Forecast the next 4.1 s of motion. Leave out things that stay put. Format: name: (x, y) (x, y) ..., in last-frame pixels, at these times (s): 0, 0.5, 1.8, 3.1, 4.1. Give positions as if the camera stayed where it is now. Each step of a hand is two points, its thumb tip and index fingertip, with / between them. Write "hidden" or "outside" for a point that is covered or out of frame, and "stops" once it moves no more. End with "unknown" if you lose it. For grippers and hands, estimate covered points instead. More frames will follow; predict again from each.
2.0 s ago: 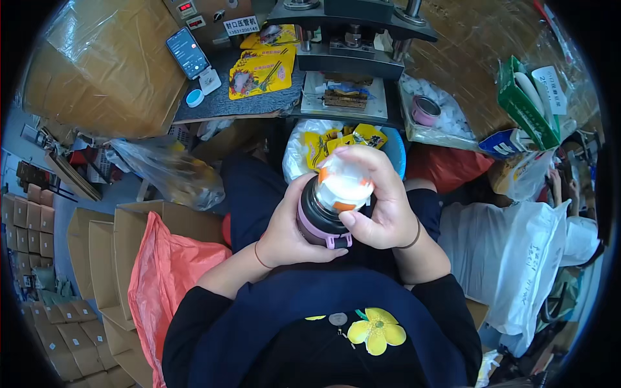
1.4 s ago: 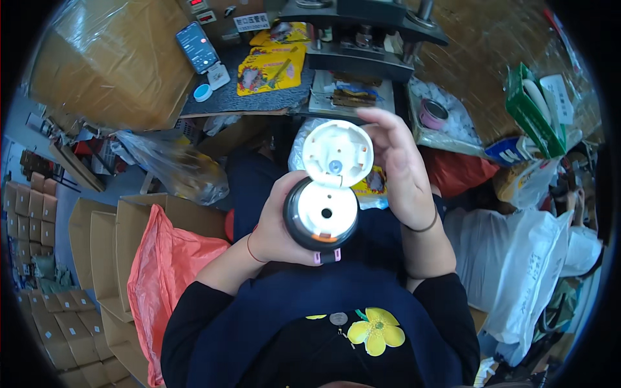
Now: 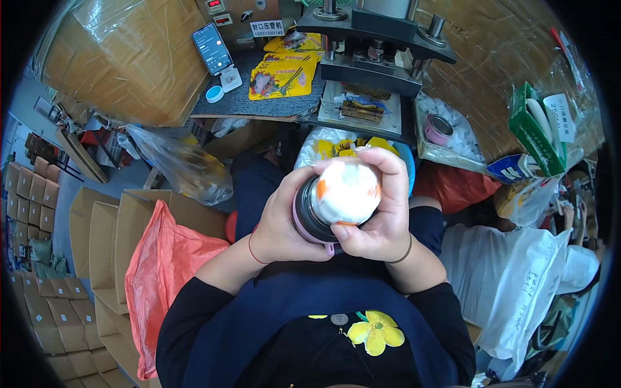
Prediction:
black thermos with pink band and white flip top: (327, 207) (311, 242) (335, 240) (331, 282) (332, 271)
left hand: (332, 249)/(318, 169) (323, 250)/(303, 201) (315, 276)/(351, 215) (332, 279)/(344, 253) (331, 277)/(350, 237)
right hand: (330, 236)/(360, 141) (383, 219)/(388, 153) (381, 274)/(333, 219) (370, 324)/(345, 283) (368, 309)/(336, 269)

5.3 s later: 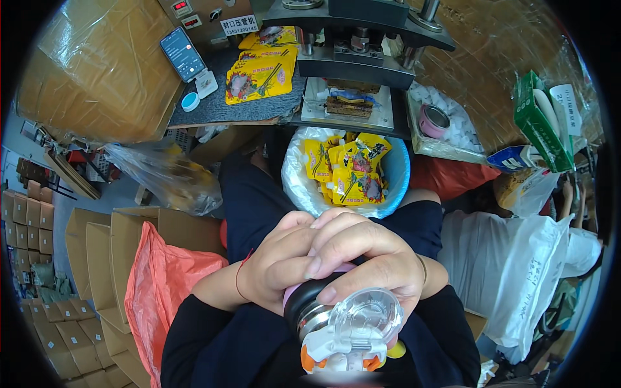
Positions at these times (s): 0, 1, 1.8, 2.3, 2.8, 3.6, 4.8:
black thermos with pink band and white flip top: (325, 303) (280, 263) (319, 253) (317, 242) (316, 249) (321, 253) (323, 276)
left hand: (329, 305)/(341, 262) (298, 267)/(303, 223) (311, 291)/(318, 211) (312, 282)/(313, 198) (316, 293)/(310, 199) (330, 277)/(311, 204) (333, 293)/(317, 233)
right hand: (391, 351)/(326, 300) (400, 342)/(410, 349) outside/(391, 376) (421, 284)/(417, 286) (382, 267)/(378, 266) (377, 270)/(371, 268) (369, 288)/(372, 282)

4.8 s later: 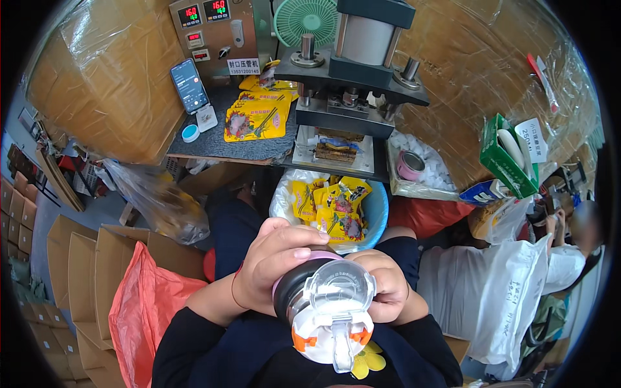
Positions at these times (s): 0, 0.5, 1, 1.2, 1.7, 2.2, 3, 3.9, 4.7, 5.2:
black thermos with pink band and white flip top: (315, 291) (304, 288) (308, 282) (315, 284) (328, 282) (330, 281) (322, 275) (310, 263) (324, 281) (314, 292)
left hand: (322, 308)/(313, 253) (313, 295)/(309, 241) (312, 305)/(309, 244) (313, 311)/(317, 250) (317, 309)/(329, 251) (319, 309)/(334, 251) (314, 301)/(327, 246) (307, 299)/(314, 240) (319, 285)/(318, 250) (309, 287)/(315, 267)
right hand: (353, 304)/(355, 299) (506, 347)/(507, 319) (525, 368)/(532, 350) (514, 382)/(520, 370) unknown

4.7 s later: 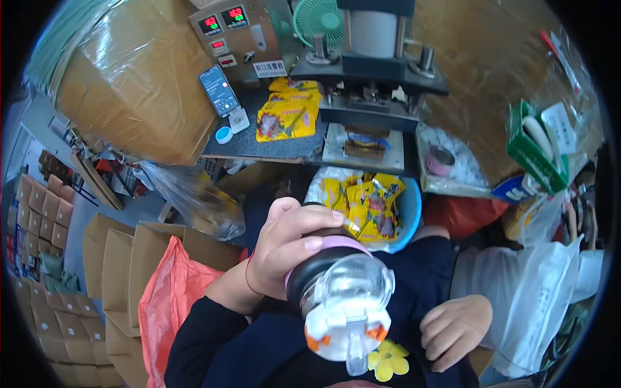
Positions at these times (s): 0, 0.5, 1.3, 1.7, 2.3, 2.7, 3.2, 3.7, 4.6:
black thermos with pink band and white flip top: (333, 276) (320, 286) (316, 286) (315, 282) (317, 284) stops
left hand: (332, 281)/(322, 245) (319, 282)/(318, 261) (318, 288)/(313, 263) (318, 286)/(312, 259) (320, 289)/(315, 263) (322, 289)/(318, 261) (324, 291)/(319, 263) (324, 293)/(322, 265) (324, 299)/(318, 269)
right hand: (448, 362)/(435, 367) (421, 347)/(405, 338) (403, 341)/(391, 323) (399, 336)/(386, 319) (395, 332)/(379, 315) (393, 330)/(378, 312) (390, 329)/(376, 310) (389, 328)/(374, 309) (386, 326)/(372, 307)

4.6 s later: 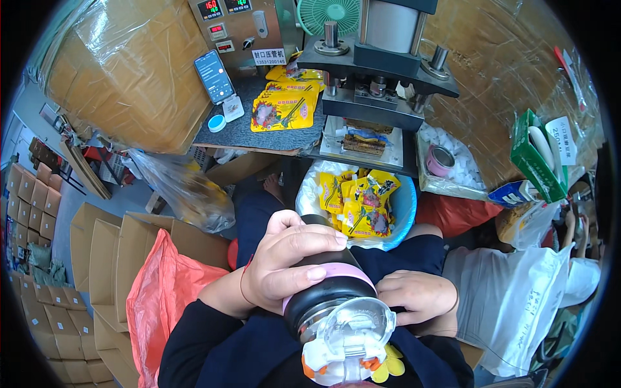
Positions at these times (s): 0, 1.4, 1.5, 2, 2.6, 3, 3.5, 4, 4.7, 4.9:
black thermos with pink band and white flip top: (330, 288) (343, 263) (347, 255) (346, 245) (335, 252) (322, 261) (316, 259) (312, 256) (305, 253) (294, 243)
pink and steel thermos cup cap: (440, 161) (440, 161) (440, 161) (438, 157) (378, 238) (345, 252) (338, 252) (338, 250) (329, 249) (322, 235)
left hand: (331, 302)/(332, 272) (337, 300)/(348, 224) (342, 295)/(349, 220) (339, 280)/(342, 214) (328, 280)/(338, 224) (319, 285)/(333, 236) (313, 284)/(332, 238) (311, 281)/(328, 234) (303, 273)/(313, 234) (304, 262)/(292, 246)
right hand: (385, 328)/(371, 309) (355, 310)/(345, 238) (365, 292)/(354, 223) (428, 162)/(455, 151) (386, 262)/(375, 222) (359, 287)/(349, 226) (357, 288)/(343, 235) (348, 275)/(346, 226) (322, 280)/(335, 228) (312, 259)/(331, 215)

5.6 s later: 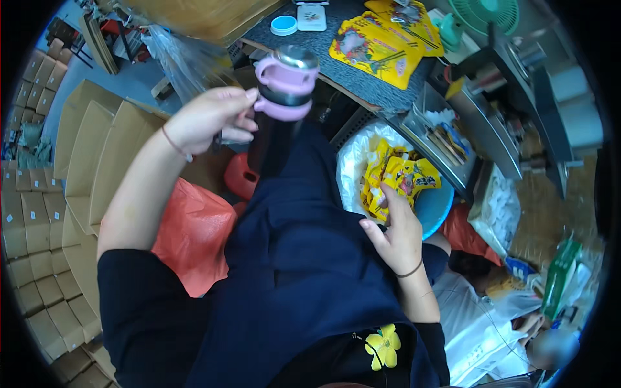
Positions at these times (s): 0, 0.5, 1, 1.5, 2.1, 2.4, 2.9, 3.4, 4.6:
black thermos with pink band and white flip top: (277, 126) (282, 92) (262, 121) (248, 124) (257, 142) (255, 136) hidden hidden hidden
pink and steel thermos cup cap: (290, 71) (271, 95) (248, 114) (239, 120) (250, 139) (249, 133) hidden hidden hidden
yellow printed pouch: (375, 53) (375, 53) (375, 53) (375, 53) (375, 53) (375, 53) (375, 53) (366, 63) (431, 224)
left hand: (255, 94)/(252, 109) (260, 98)/(261, 105) (247, 121)/(251, 124) (241, 130)/(246, 131) (261, 141)/(265, 142) (264, 127)/(266, 130) (266, 100)/(263, 95) (371, 103)/(380, 74) (429, 219)/(430, 221)
right hand: (361, 223)/(386, 185) (376, 229)/(386, 220) (383, 233)/(388, 227) (379, 230)/(382, 224) (373, 229)/(377, 227) (383, 202)/(382, 181) (473, 360)/(461, 359) (491, 203)/(492, 188) (475, 208)/(470, 194)

